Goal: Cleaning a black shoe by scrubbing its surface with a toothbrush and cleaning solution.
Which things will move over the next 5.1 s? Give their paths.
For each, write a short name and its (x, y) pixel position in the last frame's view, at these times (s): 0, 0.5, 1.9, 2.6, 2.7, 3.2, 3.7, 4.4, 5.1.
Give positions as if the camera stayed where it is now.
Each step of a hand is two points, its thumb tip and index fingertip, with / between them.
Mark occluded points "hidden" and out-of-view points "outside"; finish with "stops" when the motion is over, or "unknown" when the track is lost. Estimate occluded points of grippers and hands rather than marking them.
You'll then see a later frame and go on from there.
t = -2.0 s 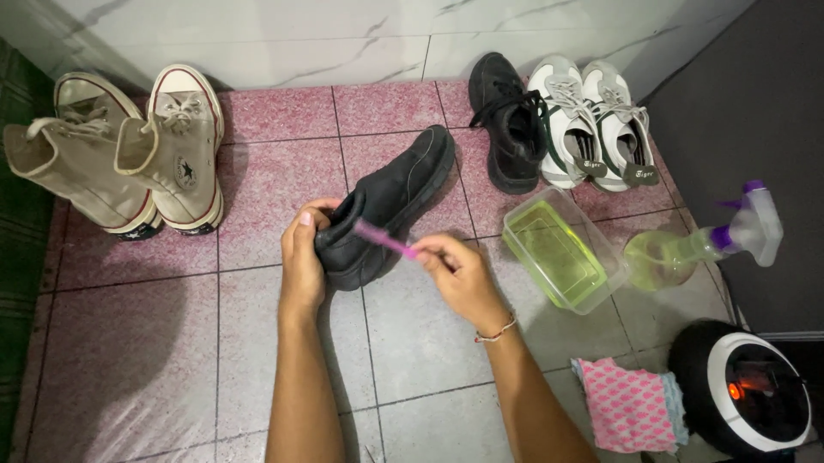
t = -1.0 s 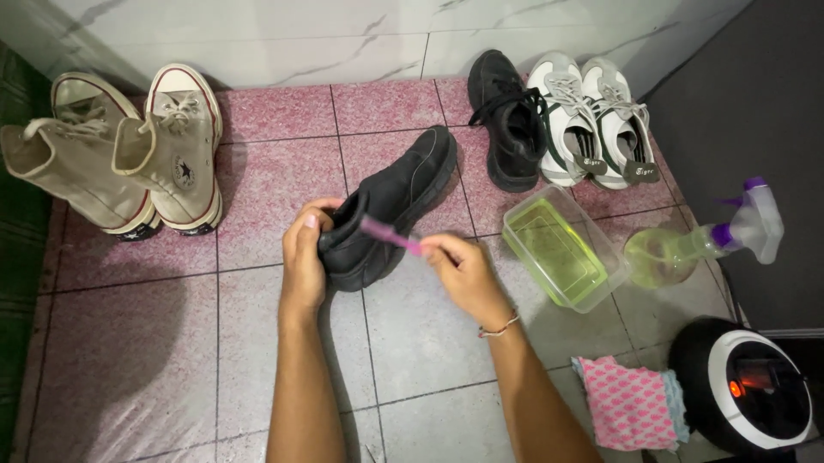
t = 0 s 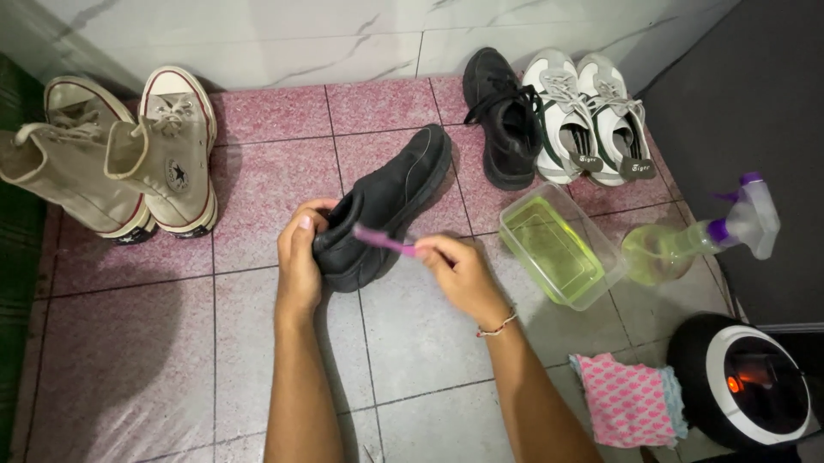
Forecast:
pink toothbrush: (402, 248) (397, 250) (387, 256) (387, 251) (383, 265) (383, 268) (409, 237) (443, 223) (431, 227)
right hand: (419, 249)/(411, 249) (416, 249)/(409, 251) (402, 255)/(396, 257) (402, 249)/(397, 250) (397, 263)/(394, 262) (396, 262)/(391, 265) (430, 244)/(423, 242) (458, 231)/(455, 228) (445, 236)/(440, 233)

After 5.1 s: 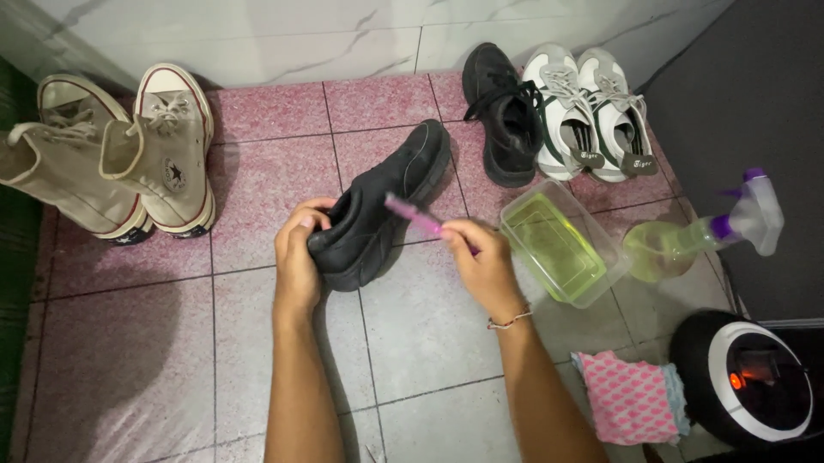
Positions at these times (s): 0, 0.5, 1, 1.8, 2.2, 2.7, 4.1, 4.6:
pink toothbrush: (430, 225) (410, 235) (409, 236) (421, 226) (426, 220) (431, 220) (417, 245) (424, 228)
right hand: (444, 233)/(439, 231) (430, 241)/(420, 240) (427, 241)/(418, 240) (437, 232)/(429, 232) (444, 230)/(437, 228) (447, 229)/(439, 228) (432, 243)/(424, 241) (441, 233)/(433, 233)

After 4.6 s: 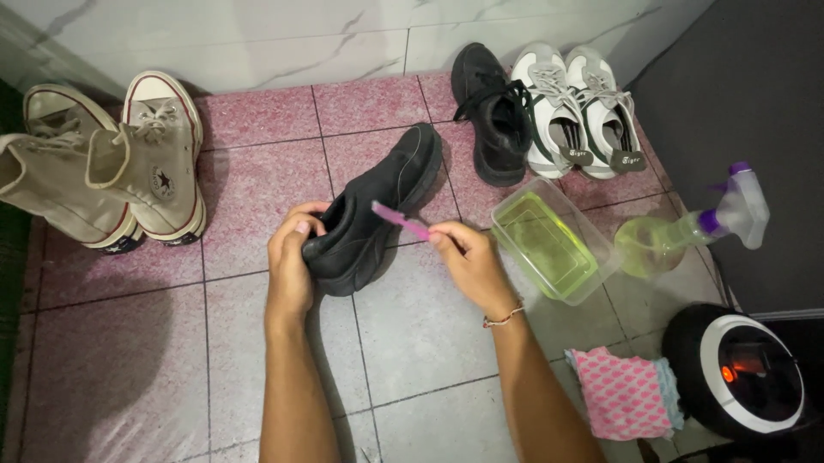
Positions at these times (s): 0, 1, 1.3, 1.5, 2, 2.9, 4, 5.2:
pink toothbrush: (417, 230) (429, 218) (413, 238) (417, 225) (423, 219) (421, 223) (405, 247) (408, 232)
left hand: (304, 225)/(324, 242) (303, 225)/(324, 241) (300, 226)/(321, 240) (296, 222)/(321, 238) (281, 216)/(321, 239) (284, 215)/(321, 241) (287, 215)/(324, 238) (295, 215)/(327, 238)

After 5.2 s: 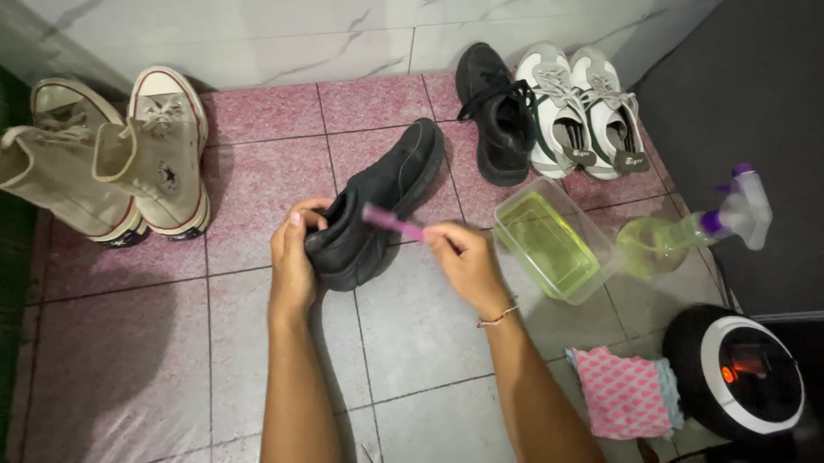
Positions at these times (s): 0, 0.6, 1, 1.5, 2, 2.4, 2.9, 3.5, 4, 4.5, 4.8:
pink toothbrush: (409, 230) (418, 226) (424, 221) (416, 224) (404, 246) (406, 240) (412, 228) (435, 211) (422, 223) (407, 236) (402, 240)
right hand: (433, 231)/(423, 230) (438, 232)/(430, 229) (440, 225)/(433, 226) (434, 233)/(424, 230) (419, 244)/(413, 242) (423, 242)/(415, 242) (431, 234)/(421, 233) (452, 224)/(445, 220) (440, 232)/(432, 232) (428, 241)/(417, 239) (421, 244)/(412, 242)

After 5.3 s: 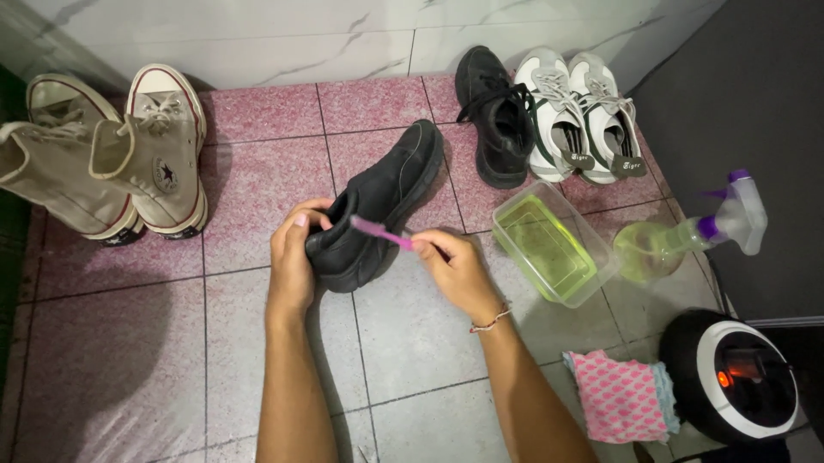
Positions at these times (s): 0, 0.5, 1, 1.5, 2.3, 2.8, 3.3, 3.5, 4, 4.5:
pink toothbrush: (399, 240) (391, 251) (389, 249) (394, 241) (418, 212) (419, 213) (413, 219) (405, 234) (394, 247) (398, 245)
right hand: (417, 242)/(408, 243) (408, 248)/(400, 250) (406, 249)/(398, 250) (413, 241)/(402, 239) (431, 232)/(419, 205) (432, 232)/(419, 207) (427, 237)/(412, 215) (416, 246)/(399, 226) (405, 256)/(386, 237) (409, 256)/(394, 239)

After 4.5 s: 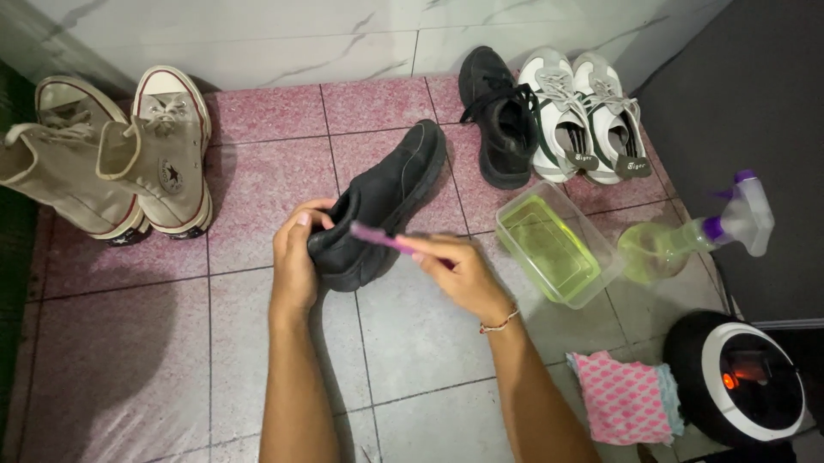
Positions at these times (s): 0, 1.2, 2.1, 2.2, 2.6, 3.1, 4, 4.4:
pink toothbrush: (400, 246) (414, 229) (422, 218) (418, 224) (409, 235) (404, 246) (414, 226) (405, 237)
right hand: (412, 257)/(397, 239) (424, 243)/(410, 223) (435, 237)/(421, 216) (431, 237)/(418, 216) (417, 244)/(403, 225) (414, 257)/(400, 239) (423, 241)/(411, 224) (416, 248)/(403, 231)

